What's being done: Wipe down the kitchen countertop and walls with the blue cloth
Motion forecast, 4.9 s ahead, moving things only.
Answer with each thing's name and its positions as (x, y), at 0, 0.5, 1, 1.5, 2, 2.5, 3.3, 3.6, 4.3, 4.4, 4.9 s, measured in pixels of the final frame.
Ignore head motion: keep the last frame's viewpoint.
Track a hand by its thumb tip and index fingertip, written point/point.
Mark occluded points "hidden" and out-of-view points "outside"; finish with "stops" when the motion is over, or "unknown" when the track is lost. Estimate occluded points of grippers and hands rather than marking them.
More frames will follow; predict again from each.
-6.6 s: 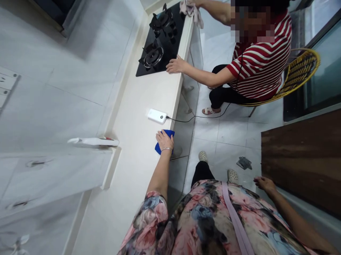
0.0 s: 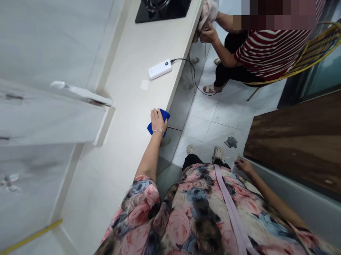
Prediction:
blue cloth: (159, 122) (140, 183) (138, 189) (148, 150) (161, 100) (160, 109) (146, 174) (150, 175) (141, 164) (139, 163) (139, 168)
left hand: (167, 120)/(158, 110) (148, 177)/(137, 170) (146, 179)/(135, 173) (156, 142)/(147, 136) (169, 95)/(161, 86) (169, 104)/(164, 93) (151, 168)/(144, 165) (144, 174)/(143, 172) (182, 212)/(184, 203) (202, 210)/(204, 202) outside/(200, 254)

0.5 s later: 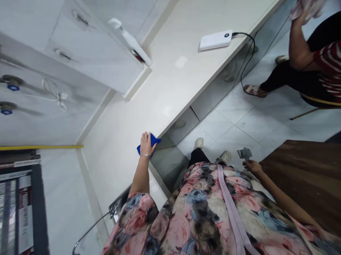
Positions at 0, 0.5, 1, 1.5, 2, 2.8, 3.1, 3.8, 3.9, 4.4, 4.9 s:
blue cloth: (148, 145) (144, 149) (165, 120) (198, 76) (193, 85) (155, 140) (160, 141) (155, 129) (154, 128) (152, 132) (149, 144)
left hand: (156, 143)/(149, 133) (153, 144)/(146, 135) (175, 116)/(169, 107) (209, 73)/(206, 59) (205, 84)/(205, 69) (162, 137)/(157, 132) (156, 137)/(155, 136) (175, 182)/(179, 177) (193, 189)/(196, 185) (178, 221)/(176, 218) (174, 225)/(174, 223)
right hand: (242, 161)/(242, 163) (239, 158)/(240, 162) (221, 142)/(225, 147) (223, 141)/(223, 144) (227, 145)/(228, 155) (186, 130)/(186, 131) (162, 139)/(162, 129) (147, 128)/(151, 124) (147, 127)/(149, 123) (154, 137)/(147, 135) (153, 149)/(145, 149)

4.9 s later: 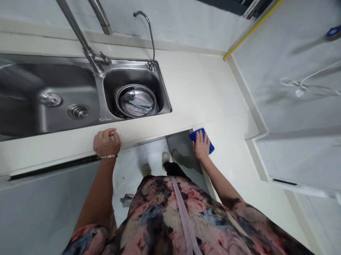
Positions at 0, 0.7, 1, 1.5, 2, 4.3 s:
blue cloth: (202, 141) (209, 161) (217, 182) (200, 134) (194, 128) (52, 161)
left hand: (115, 133)/(115, 131) (114, 133)/(115, 129) (116, 134)/(116, 129) (116, 136)/(115, 131) (116, 136)/(116, 132) (186, 219)/(187, 217)
right hand: (195, 142)/(198, 133) (202, 162)/(207, 152) (209, 180)/(217, 171) (192, 135)/(197, 126) (188, 134)/(183, 124) (46, 178)/(16, 170)

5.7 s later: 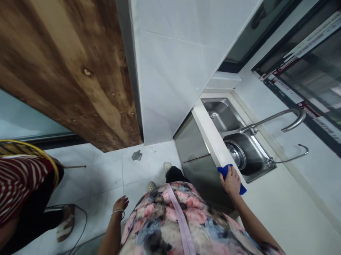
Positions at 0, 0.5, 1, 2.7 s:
blue cloth: (232, 179) (210, 137) (200, 116) (234, 184)
left hand: (125, 195)/(127, 194) (127, 199)/(130, 197) (135, 193)/(135, 191) (137, 185)/(137, 185)
right hand: (222, 174)/(229, 165) (203, 135)/(208, 128) (193, 115)/(198, 108) (225, 179)/(232, 170)

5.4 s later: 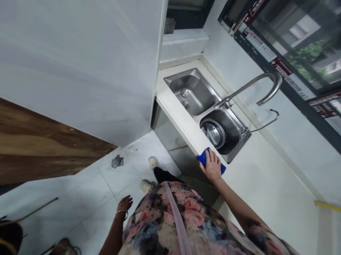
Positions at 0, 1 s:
blue cloth: (211, 162) (176, 118)
left hand: (133, 194)/(135, 193) (69, 84)/(73, 75)
right hand: (202, 162)/(207, 151) (170, 123)/(168, 111)

